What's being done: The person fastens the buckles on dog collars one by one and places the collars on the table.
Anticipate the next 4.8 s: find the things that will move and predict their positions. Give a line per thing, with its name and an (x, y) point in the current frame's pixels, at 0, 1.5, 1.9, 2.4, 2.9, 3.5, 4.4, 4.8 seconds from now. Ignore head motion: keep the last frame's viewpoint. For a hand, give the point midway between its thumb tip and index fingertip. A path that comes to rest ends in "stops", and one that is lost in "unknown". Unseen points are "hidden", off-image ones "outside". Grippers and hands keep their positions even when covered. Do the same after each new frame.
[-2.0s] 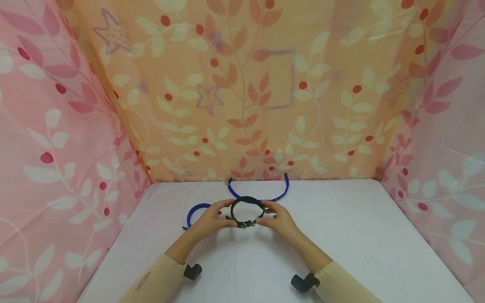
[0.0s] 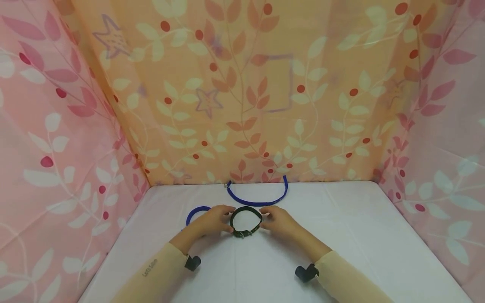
left hand: (234, 221) (229, 192) (231, 194) (229, 196) (218, 199) (212, 199) (197, 207) (191, 214)
right hand: (259, 219) (281, 197) (283, 196) (283, 200) (293, 200) (297, 198) (309, 204) (320, 209)

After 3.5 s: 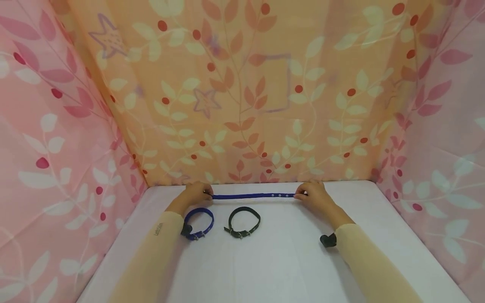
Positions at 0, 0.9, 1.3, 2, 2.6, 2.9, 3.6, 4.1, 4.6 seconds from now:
larger blue dog collar: (253, 196) (254, 203) (257, 209) (265, 212) (269, 221) (269, 222) (267, 241) (266, 245) (268, 248)
left hand: (210, 199) (195, 208) (189, 215) (183, 213) (187, 207) (190, 205) (213, 208) (226, 217) (239, 225)
right hand: (295, 198) (307, 204) (318, 209) (338, 199) (338, 190) (330, 194) (311, 206) (296, 215) (283, 227)

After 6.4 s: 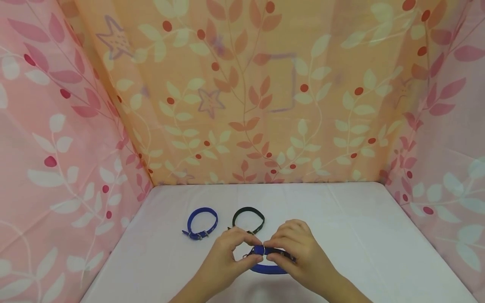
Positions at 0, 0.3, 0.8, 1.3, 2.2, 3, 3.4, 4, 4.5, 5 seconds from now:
larger blue dog collar: (270, 259) (269, 256) (270, 265) (269, 260) (268, 255) (266, 258) (269, 262) (257, 258) (255, 260) (255, 252)
left hand: (262, 254) (260, 252) (259, 248) (259, 246) (246, 236) (267, 255) (268, 256) (259, 245) stops
right hand: (265, 254) (265, 253) (262, 253) (267, 255) (267, 249) (269, 243) (268, 244) (277, 244) stops

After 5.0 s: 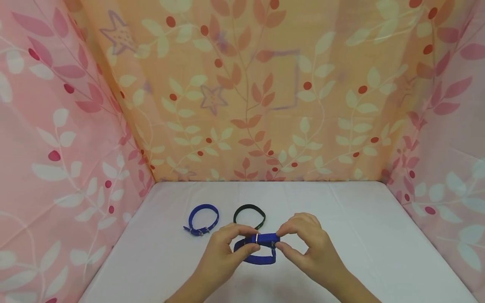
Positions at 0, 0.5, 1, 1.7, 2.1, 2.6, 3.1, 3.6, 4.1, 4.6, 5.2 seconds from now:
larger blue dog collar: (257, 248) (267, 253) (265, 250) (269, 248) (271, 249) stops
left hand: (259, 243) (260, 247) (256, 239) (252, 236) (244, 228) (248, 226) (263, 240) stops

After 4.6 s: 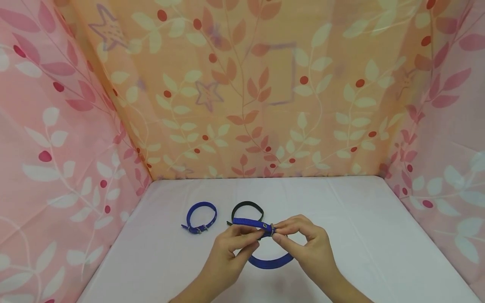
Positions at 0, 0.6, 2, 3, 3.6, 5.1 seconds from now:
larger blue dog collar: (271, 246) (271, 246) (268, 252) (259, 247) (256, 244) (261, 242)
left hand: (261, 240) (260, 239) (260, 239) (263, 242) (262, 244) (251, 233)
right hand: (274, 235) (274, 236) (272, 239) (273, 242) (271, 248) (274, 241)

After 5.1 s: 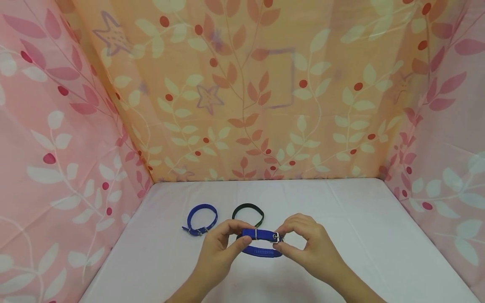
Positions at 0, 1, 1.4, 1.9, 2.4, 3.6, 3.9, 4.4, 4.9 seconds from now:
larger blue dog collar: (261, 242) (266, 230) (263, 231) (264, 230) (263, 229) (286, 205) (290, 205) (293, 210) (293, 215)
left hand: (251, 234) (249, 224) (250, 224) (248, 223) (246, 221) (269, 205) (275, 207) (278, 212) (279, 216)
right hand: (274, 242) (281, 237) (277, 242) (279, 228) (282, 226) (300, 205) (303, 205) (304, 210) (304, 216)

